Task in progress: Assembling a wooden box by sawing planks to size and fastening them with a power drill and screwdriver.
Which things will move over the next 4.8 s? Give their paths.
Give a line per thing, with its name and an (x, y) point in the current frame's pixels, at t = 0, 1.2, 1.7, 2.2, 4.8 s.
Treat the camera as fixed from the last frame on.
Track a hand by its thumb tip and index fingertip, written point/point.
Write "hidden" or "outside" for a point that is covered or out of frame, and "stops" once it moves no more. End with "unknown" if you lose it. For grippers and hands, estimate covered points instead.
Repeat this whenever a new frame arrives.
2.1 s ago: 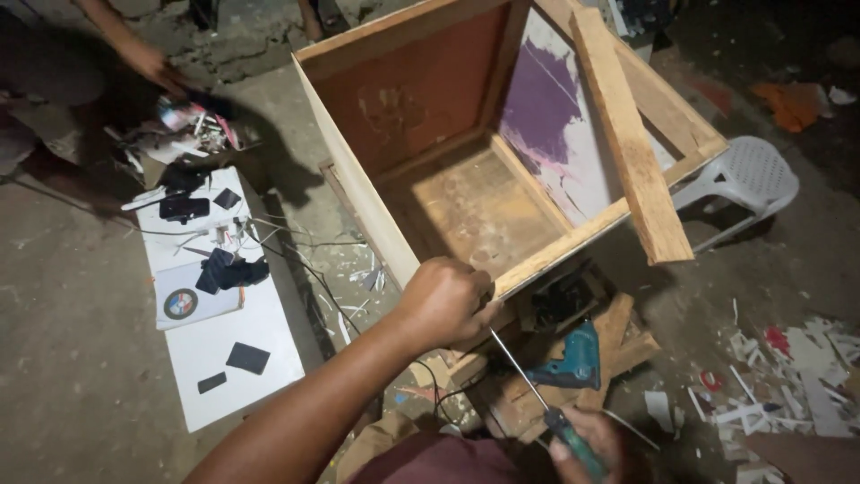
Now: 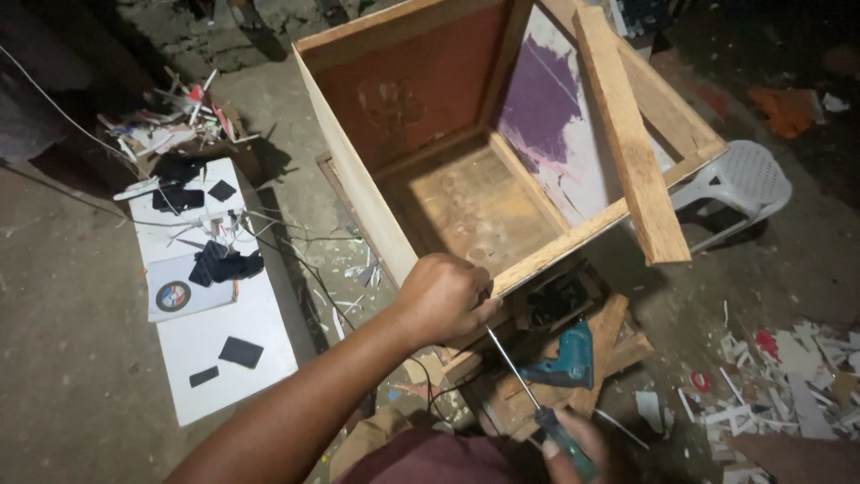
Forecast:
left hand: (498, 300)/(478, 305) (498, 299)/(477, 302) (494, 302)/(472, 306) (494, 304)/(472, 303) (460, 295)/(474, 284)
right hand: (551, 436)/(548, 423) (560, 430)/(567, 459) (554, 431)/(554, 438) (549, 438)/(539, 415) unknown

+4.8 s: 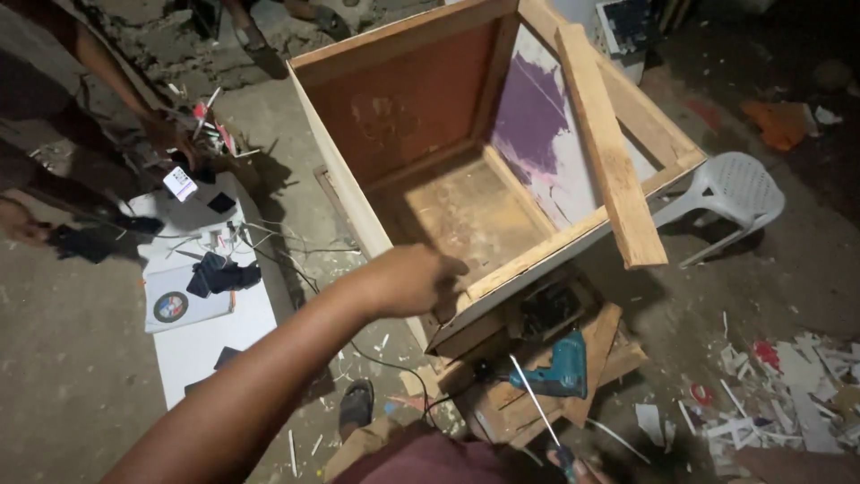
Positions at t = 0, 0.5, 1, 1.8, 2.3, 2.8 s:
green-handled screwdriver: hidden hidden (551, 411) (508, 414) stops
left hand: (443, 293)/(458, 283) (445, 353)/(445, 302) (444, 331)/(436, 319) (438, 333)/(433, 318) (447, 334)/(433, 317) (447, 333)/(434, 317)

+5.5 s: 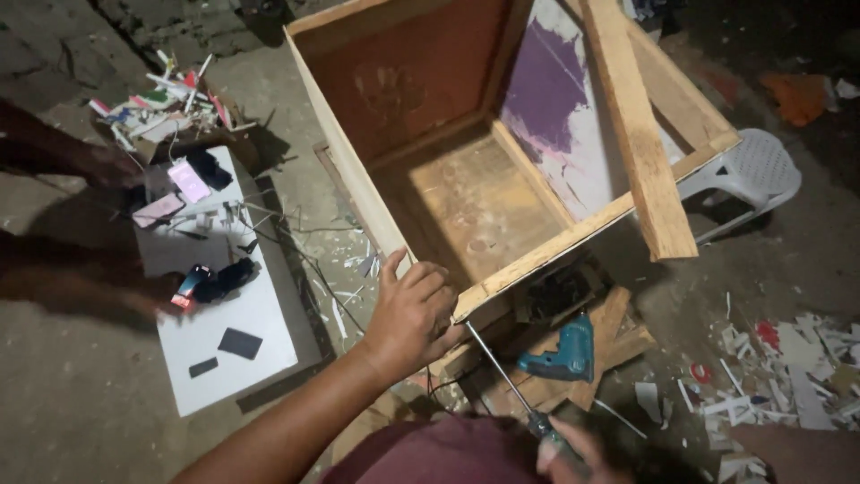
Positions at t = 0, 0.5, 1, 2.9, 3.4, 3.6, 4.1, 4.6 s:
left hand: (464, 329)/(450, 307) (461, 327)/(446, 306) (457, 326)/(443, 307) (457, 328)/(443, 310) (452, 330)/(443, 305) (437, 319)/(444, 305) stops
right hand: (558, 423)/(545, 455) (550, 427)/(537, 426) (519, 431)/(498, 470) (531, 441)/(537, 408) (527, 423)/(574, 435) (546, 432)/(544, 399) (533, 436)/(544, 406) (545, 426)/(550, 404)

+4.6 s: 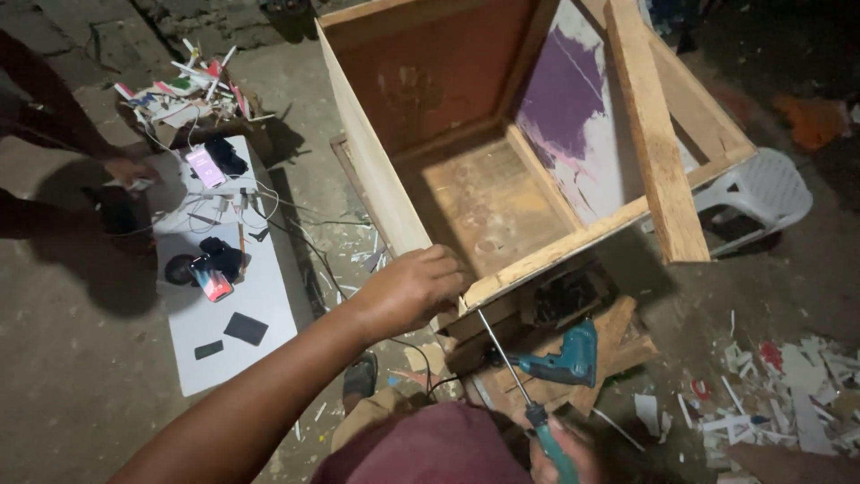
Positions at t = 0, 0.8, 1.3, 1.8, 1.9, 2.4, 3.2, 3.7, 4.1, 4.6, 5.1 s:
green-handled screwdriver: (528, 399) (554, 429) (528, 446) (535, 451) (538, 447) (533, 458) (527, 399) hidden hidden hidden hidden
left hand: (455, 309)/(468, 293) (484, 319)/(484, 272) (467, 313)/(470, 292) (466, 303)/(468, 289) (466, 303)/(468, 290) (473, 305)/(476, 291) (472, 306)/(465, 294) stops
right hand: (556, 427)/(561, 406) (569, 455)/(567, 434) (541, 468)/(545, 451) (543, 472)/(546, 457) (547, 468)/(550, 461) (553, 481)/(542, 464) (537, 381)/(533, 387) (534, 418)/(531, 423) (568, 417)/(559, 422) (716, 287)/(688, 284) (696, 278)/(695, 275)

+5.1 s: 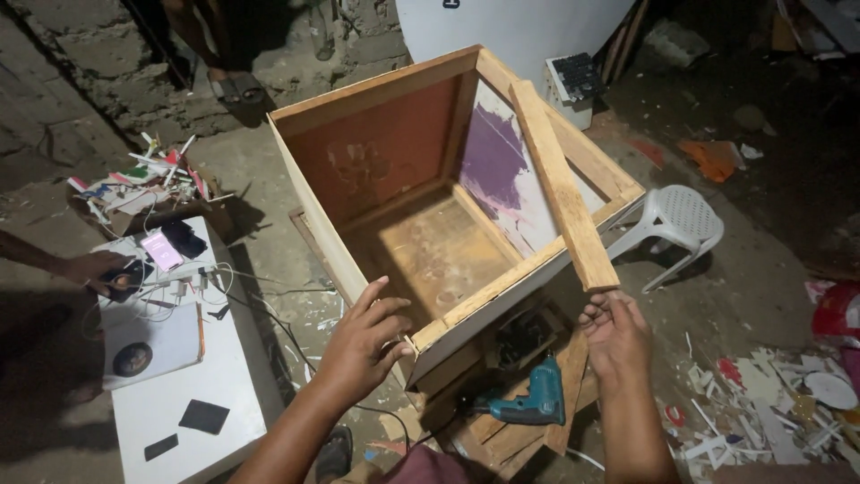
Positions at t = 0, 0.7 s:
right hand: (609, 294)/(608, 292) (603, 224)/(614, 222)

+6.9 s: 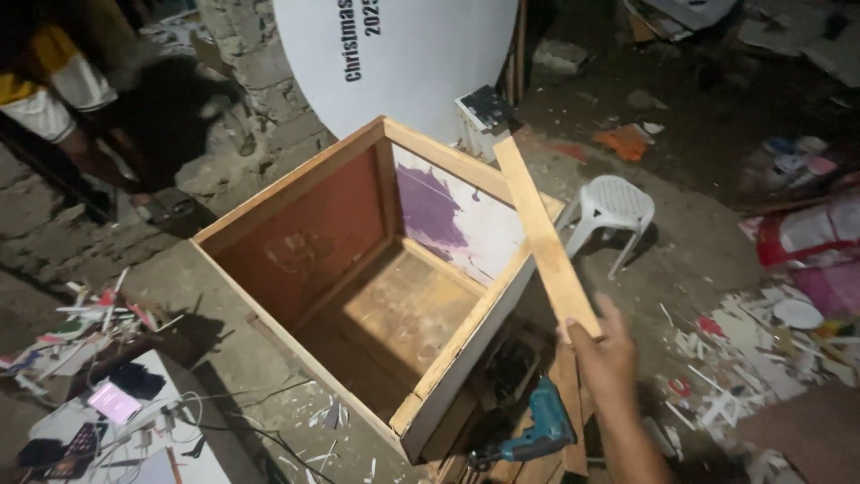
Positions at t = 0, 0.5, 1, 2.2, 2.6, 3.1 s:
loose wooden plank: (544, 239) (540, 243) (513, 245) (292, 318) (270, 281) (284, 307)
right hand: (573, 322)/(596, 296) (595, 277)/(542, 286) (552, 297)/(535, 291) (361, 358)/(358, 345) (349, 351)/(344, 343) (358, 363)/(357, 348)

